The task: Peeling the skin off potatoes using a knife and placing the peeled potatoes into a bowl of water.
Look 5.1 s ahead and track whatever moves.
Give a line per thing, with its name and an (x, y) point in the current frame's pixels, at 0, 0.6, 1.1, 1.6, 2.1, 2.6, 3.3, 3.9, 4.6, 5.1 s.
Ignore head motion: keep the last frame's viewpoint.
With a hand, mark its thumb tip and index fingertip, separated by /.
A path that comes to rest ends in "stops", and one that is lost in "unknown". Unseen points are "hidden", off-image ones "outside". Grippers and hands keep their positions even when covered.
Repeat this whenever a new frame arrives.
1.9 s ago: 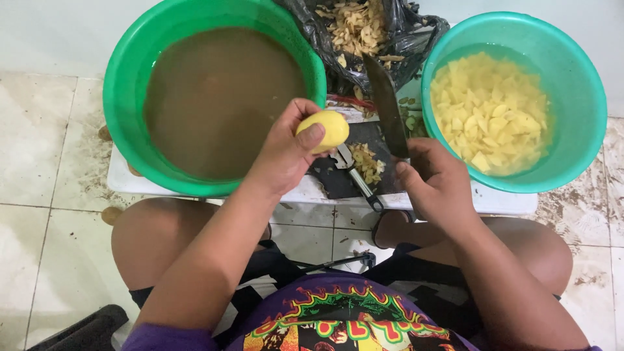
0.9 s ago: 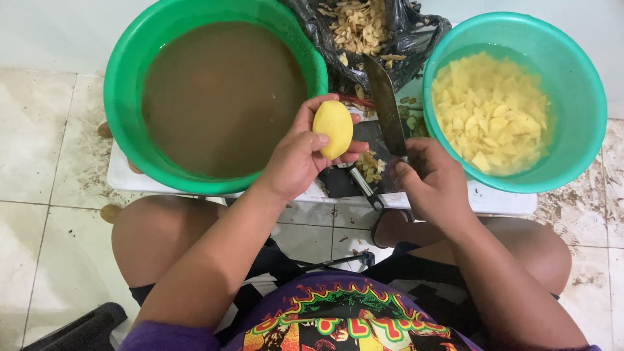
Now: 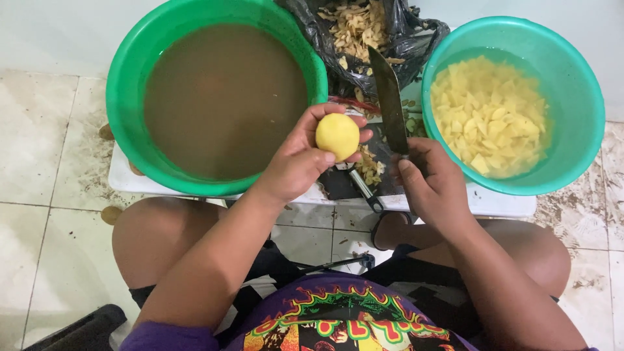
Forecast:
peeled yellow potato: (337, 137) (323, 144) (317, 134) (316, 127) (316, 121) (375, 143) (381, 127) (379, 116) (367, 122) (367, 122)
large kitchen knife: (392, 113) (384, 121) (403, 109) (390, 118) (402, 103) (476, 83) (483, 87) (474, 86) (355, 152) (358, 149)
metal vegetable peeler: (359, 181) (359, 181) (359, 181) (359, 181) (359, 181) (359, 181) (359, 181) (359, 181) (348, 165) (351, 168)
left hand: (337, 157)/(344, 111) (324, 136)/(338, 125) (332, 135)/(322, 114) (301, 116)/(323, 100) (326, 133)/(316, 96) (376, 161)/(378, 121) (376, 141)/(375, 115) (373, 122)/(375, 107) (306, 174)/(312, 156) (306, 182)/(311, 158)
right hand: (408, 162)/(407, 147) (404, 165)/(406, 150) (411, 166)/(419, 144) (399, 165)/(411, 142) (410, 155)/(415, 137) (469, 136)/(483, 111) (478, 145)/(501, 116) (472, 147)/(493, 120) (365, 205)/(376, 157) (372, 202)/(377, 154)

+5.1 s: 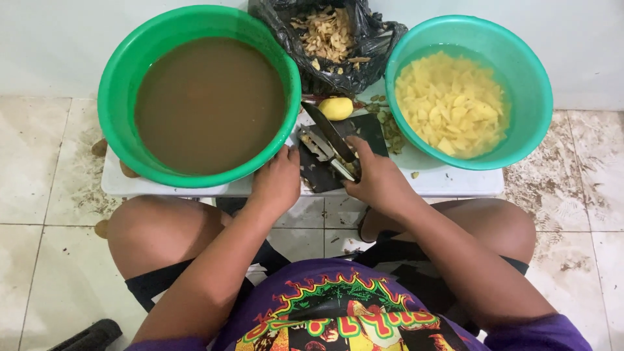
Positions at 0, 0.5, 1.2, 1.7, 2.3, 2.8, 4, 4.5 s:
large kitchen knife: (332, 137) (348, 130) (356, 126) (373, 113) (372, 118) (375, 114) (365, 128) (390, 111)
metal vegetable peeler: (331, 158) (347, 157) (353, 144) (376, 138) (381, 140) (388, 145) (380, 129) (401, 163)
small black cutting board: (341, 152) (340, 153) (341, 153) (341, 155) (340, 156) (337, 166) (313, 25) (311, 34)
small pile of potato scraps: (346, 158) (346, 158) (346, 158) (346, 158) (341, 161) (338, 171) (310, 23) (310, 32)
left hand: (290, 174)/(292, 151) (319, 175)/(326, 146) (327, 174)/(329, 150) (322, 158)/(321, 158) (290, 178)/(295, 155) (304, 200)/(289, 181) (277, 37)/(252, 44) (285, 43)/(262, 41)
right hand: (349, 184)/(350, 140) (367, 180)/(368, 133) (374, 176)/(374, 126) (387, 168)/(395, 120) (390, 168)/(396, 128) (393, 169)/(401, 127) (387, 172)/(385, 133) (403, 160)/(417, 140)

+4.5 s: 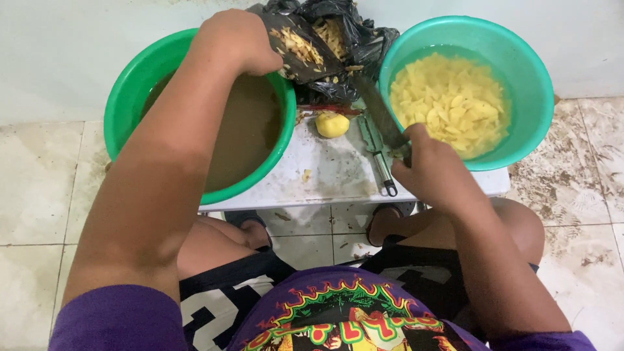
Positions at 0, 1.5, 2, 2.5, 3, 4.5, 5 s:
large kitchen knife: (381, 117) (331, 98) (335, 86) (330, 65) (329, 53) (332, 52) (392, 63)
small black cutting board: (300, 47) (297, 50) (294, 50) (292, 52) (286, 49) (277, 39) (296, 162)
left hand: (274, 59)/(250, 59) (275, 56)/(248, 57) (272, 58)/(247, 61) (272, 60)/(247, 62) (261, 57)/(237, 63) (249, 60)/(220, 60) (236, 218)/(224, 200)
right hand: (398, 165)/(411, 144) (362, 139)/(355, 113) (370, 130)/(364, 100) (358, 107)/(357, 71) (350, 79)/(350, 55) (357, 96)/(348, 69) (415, 107)/(406, 92)

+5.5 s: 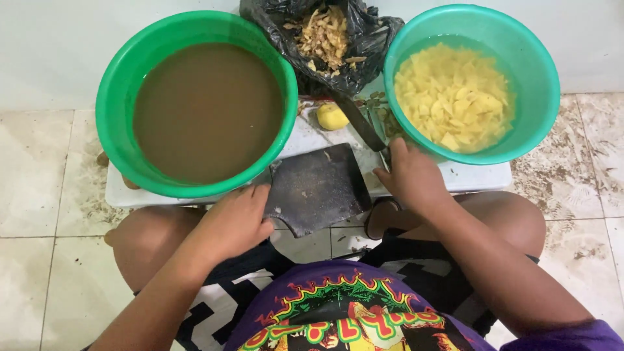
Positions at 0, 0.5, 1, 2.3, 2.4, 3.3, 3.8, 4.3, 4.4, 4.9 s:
peeled yellow potato: (332, 116) (332, 116) (345, 115) (255, 88) (244, 101) (223, 82) (226, 80) (381, 43) (444, 64) (427, 89)
large kitchen knife: (361, 124) (370, 118) (382, 105) (377, 107) (376, 109) (377, 108) (373, 111) (572, 56) outside outside
small black cutting board: (316, 187) (341, 168) (352, 163) stops
left hand: (267, 222)/(265, 192) (293, 191)/(290, 162) (336, 108)/(335, 108) (261, 106)/(255, 79) (246, 112)/(248, 93) (231, 82)/(226, 83) (241, 81)/(235, 78) (382, 63)/(394, 31) (426, 73)/(457, 55) (469, 116)/(491, 104)
right hand: (378, 173)/(396, 158) (386, 161)/(401, 152) (387, 157)/(404, 146) (382, 162)/(399, 149) (376, 162)/(398, 150) (379, 161)/(397, 146) (377, 163)/(395, 149) (500, 103)/(527, 104) (568, 96)/(589, 91) (596, 85)/(601, 81)

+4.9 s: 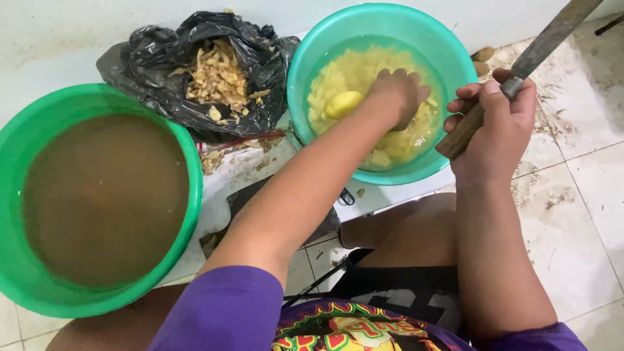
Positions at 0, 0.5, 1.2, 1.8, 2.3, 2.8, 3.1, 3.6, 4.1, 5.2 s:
peeled potato with dark spots: hidden hidden (416, 79) (403, 81) (393, 83) (387, 68) (394, 65) (390, 66) (386, 69) (270, 147)
large kitchen knife: (541, 49) (524, 47) (522, 43) (509, 32) (469, 35) (461, 29) (453, 30) (436, 34) (446, 35) (352, 26)
left hand: (396, 119)/(415, 101) (403, 132)/(411, 112) (398, 97)/(397, 80) (406, 100)/(403, 73) (393, 103)/(401, 74) (392, 57)/(399, 60) (393, 52)/(387, 34) (384, 56)/(386, 45) (379, 58)/(381, 52) (254, 146)/(256, 131)
right hand: (490, 86)/(495, 80) (478, 80)/(485, 73) (475, 75)/(483, 70) (455, 78)/(469, 72) (423, 92)/(443, 79) (437, 76)/(446, 74) (412, 86)/(436, 77) (393, 96)/(423, 75) (390, 96)/(425, 73) (318, 98)/(345, 55)

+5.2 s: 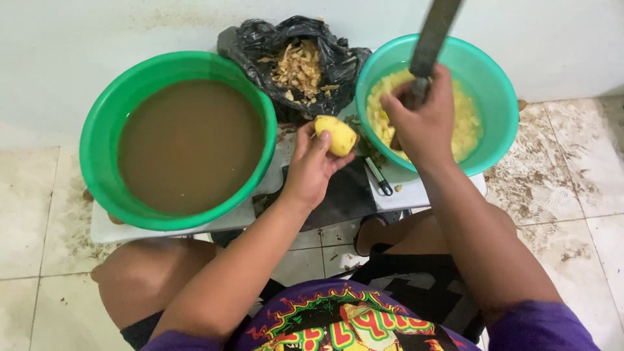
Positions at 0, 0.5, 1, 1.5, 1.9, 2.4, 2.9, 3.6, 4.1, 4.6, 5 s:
peeled potato with dark spots: (335, 136) (317, 155) (311, 145) (302, 159) (298, 145) (320, 170) (326, 161) (320, 153) (330, 172) (312, 154) (307, 161)
large kitchen knife: (431, 44) (343, 81) (315, 160) (321, 141) (316, 162) (323, 135) (330, 119) (322, 154) (325, 144) (330, 123) (321, 154)
left hand: (326, 131)/(323, 122) (320, 165)/(315, 139) (323, 174)/(312, 137) (324, 166)/(308, 147) (304, 157)/(297, 143) (328, 186)/(323, 161) (324, 176)/(330, 130) (330, 167)/(320, 147) (333, 176)/(327, 165) (329, 166)/(308, 147) (325, 169)/(309, 146)
right hand: (389, 97)/(419, 66) (348, 132)/(354, 100) (357, 179)/(345, 161) (358, 170)/(349, 149) (359, 176)/(345, 160) (355, 164)/(348, 145) (370, 148)/(361, 131) (346, 175)/(348, 144) (351, 172)/(349, 136) (354, 155)/(351, 131) (350, 179)/(352, 137)

